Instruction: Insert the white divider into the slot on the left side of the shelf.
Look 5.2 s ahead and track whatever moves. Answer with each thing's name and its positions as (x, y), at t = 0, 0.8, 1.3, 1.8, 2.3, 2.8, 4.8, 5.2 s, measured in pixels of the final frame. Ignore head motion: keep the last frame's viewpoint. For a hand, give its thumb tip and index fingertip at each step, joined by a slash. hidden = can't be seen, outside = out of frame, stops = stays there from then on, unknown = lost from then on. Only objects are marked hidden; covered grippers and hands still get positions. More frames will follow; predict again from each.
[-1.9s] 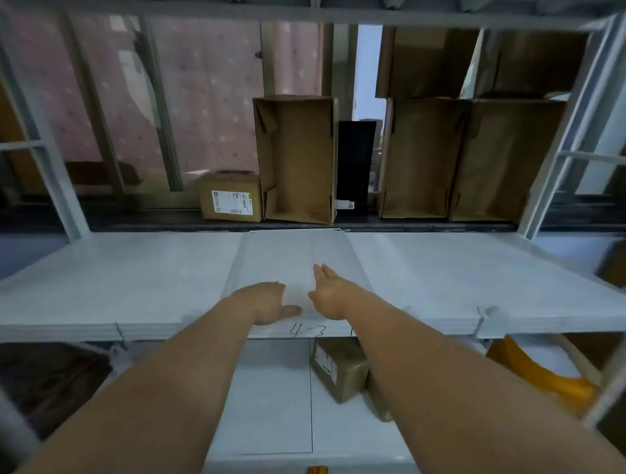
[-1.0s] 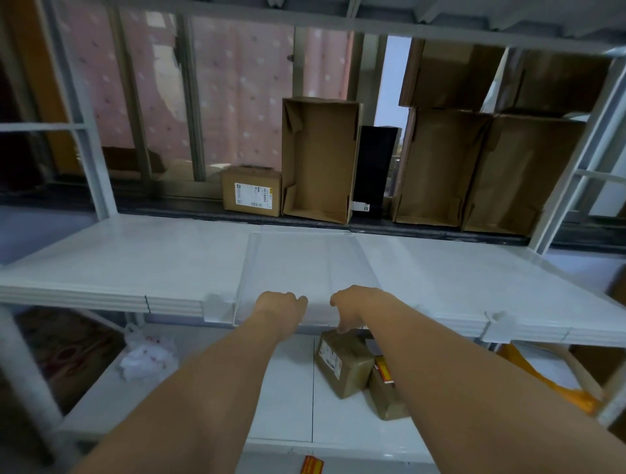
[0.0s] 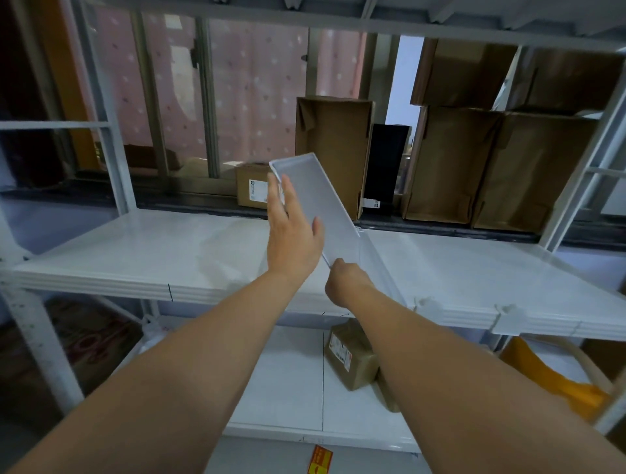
translucent white divider panel: (328, 220) (272, 191) (260, 187) (250, 187) (252, 202) (255, 198) (235, 185) (240, 191)
left hand: (313, 213)/(279, 172) (281, 228)/(270, 212) (264, 236)/(260, 226) (258, 299)/(233, 264) (245, 285)/(237, 274) (232, 274)/(238, 278) unknown
right hand: (340, 280)/(338, 274) (289, 207)/(293, 221) (240, 205)/(248, 215) (221, 206)/(243, 201) (233, 201)/(244, 215) (249, 196)/(254, 202) (234, 199)/(235, 203) unknown

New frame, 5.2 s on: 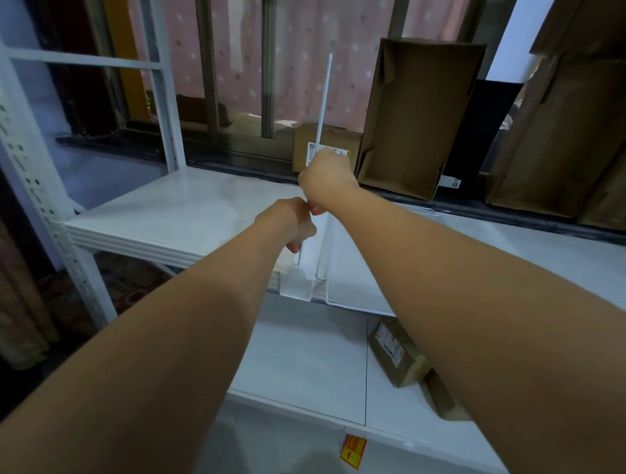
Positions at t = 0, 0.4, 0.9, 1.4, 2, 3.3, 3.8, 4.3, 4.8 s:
translucent white divider panel: (317, 155) (319, 163) (323, 172) (324, 165) (325, 165) (330, 170) (317, 175) (317, 173) (318, 180)

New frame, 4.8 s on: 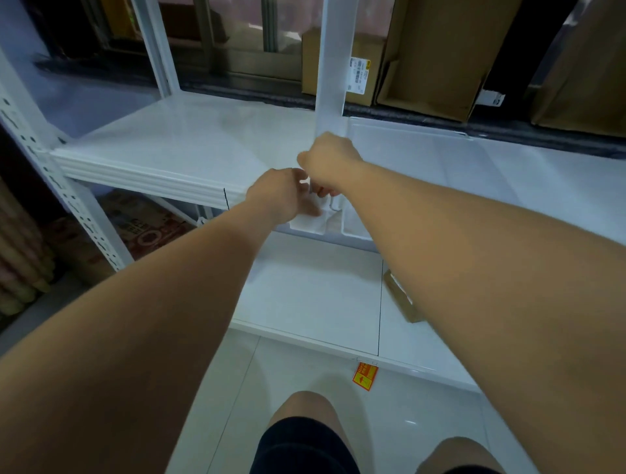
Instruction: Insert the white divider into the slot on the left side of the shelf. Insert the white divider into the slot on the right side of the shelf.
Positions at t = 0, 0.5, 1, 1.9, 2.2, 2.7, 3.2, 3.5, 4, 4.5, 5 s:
translucent white divider panel: (333, 83) (330, 96) (331, 94) (328, 69) stops
translucent white divider panel: (411, 161) (411, 161) (411, 161) (468, 190) (476, 192) (526, 173) outside outside outside outside outside
left hand: (320, 206)/(307, 187) (318, 206)/(303, 195) (314, 205)/(300, 195) (383, 250)/(377, 226) (396, 253)/(413, 217) (438, 184)/(441, 169) (599, 39)/outside outside outside (625, 266)/(624, 203) (610, 250)/(612, 205)
right hand: (308, 158)/(310, 170) (313, 164)/(304, 176) (315, 165)/(327, 153) (401, 240)/(413, 243) (460, 261)/(458, 252) (553, 235)/(535, 201) (600, 210)/(577, 199) outside/(617, 190) outside outside outside

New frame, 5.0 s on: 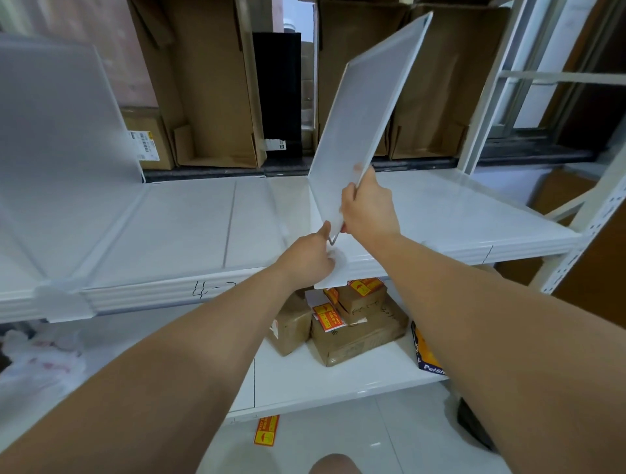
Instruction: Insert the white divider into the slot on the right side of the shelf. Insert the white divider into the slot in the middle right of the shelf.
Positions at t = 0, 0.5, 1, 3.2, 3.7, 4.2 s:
translucent white divider panel: (357, 132) (341, 130) (324, 129) (324, 131) (318, 132) (318, 136)
translucent white divider panel: (191, 227) (191, 227) (191, 227) (191, 227) (191, 227) (175, 240)
left hand: (331, 252)/(328, 216) (332, 268)/(324, 230) (341, 267)/(333, 231) (331, 257)/(329, 240) (289, 243)/(281, 218) (210, 282)/(197, 255)
right hand: (350, 182)/(352, 175) (343, 200)/(339, 201) (330, 201)/(335, 200) unknown

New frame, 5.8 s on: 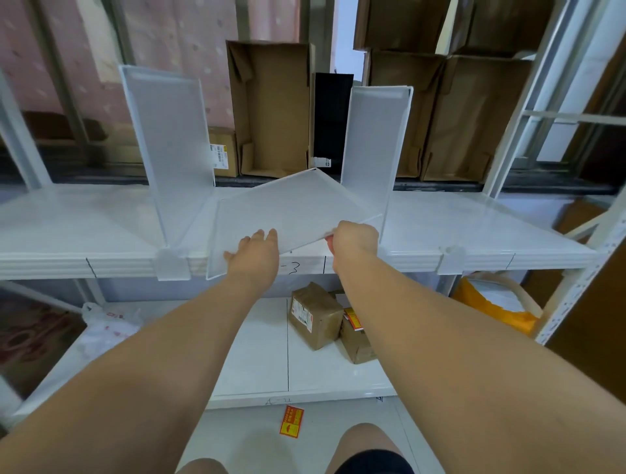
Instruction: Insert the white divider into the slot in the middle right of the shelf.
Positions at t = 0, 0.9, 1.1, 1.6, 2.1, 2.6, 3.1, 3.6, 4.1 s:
translucent white divider panel: (289, 215) (307, 127) (325, 91) (503, 45) outside outside (567, 155) (534, 172) (498, 170)
left hand: (255, 262)/(269, 226) (251, 167)/(271, 129) (283, 138)/(300, 99) (390, 116)/(419, 57) (424, 154)/(434, 117) (461, 200)/(458, 197) (464, 238)/(452, 221) (462, 251)/(449, 242) (453, 256)/(447, 238)
right hand: (338, 230)/(339, 228) (334, 146)/(334, 142) (358, 109)/(353, 113) (448, 95)/(458, 68) (583, 98)/(569, 100) (562, 155)/(573, 137) (531, 186)/(536, 167) (511, 200)/(515, 183) (466, 229)/(468, 220)

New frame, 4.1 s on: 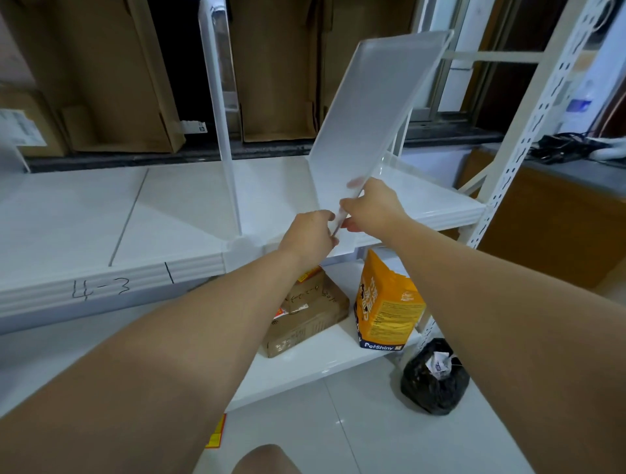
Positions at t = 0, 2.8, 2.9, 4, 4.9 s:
translucent white divider panel: (370, 122) (321, 143) (320, 144) (321, 109) (322, 113)
left hand: (335, 236)/(330, 213) (341, 235)/(329, 199) (342, 232)/(324, 193) (340, 228)/(332, 219) (334, 234)/(336, 216)
right hand: (344, 201)/(348, 188) (343, 188)/(346, 180) (340, 187)/(346, 180) (344, 207)/(338, 213) (338, 206)/(334, 211)

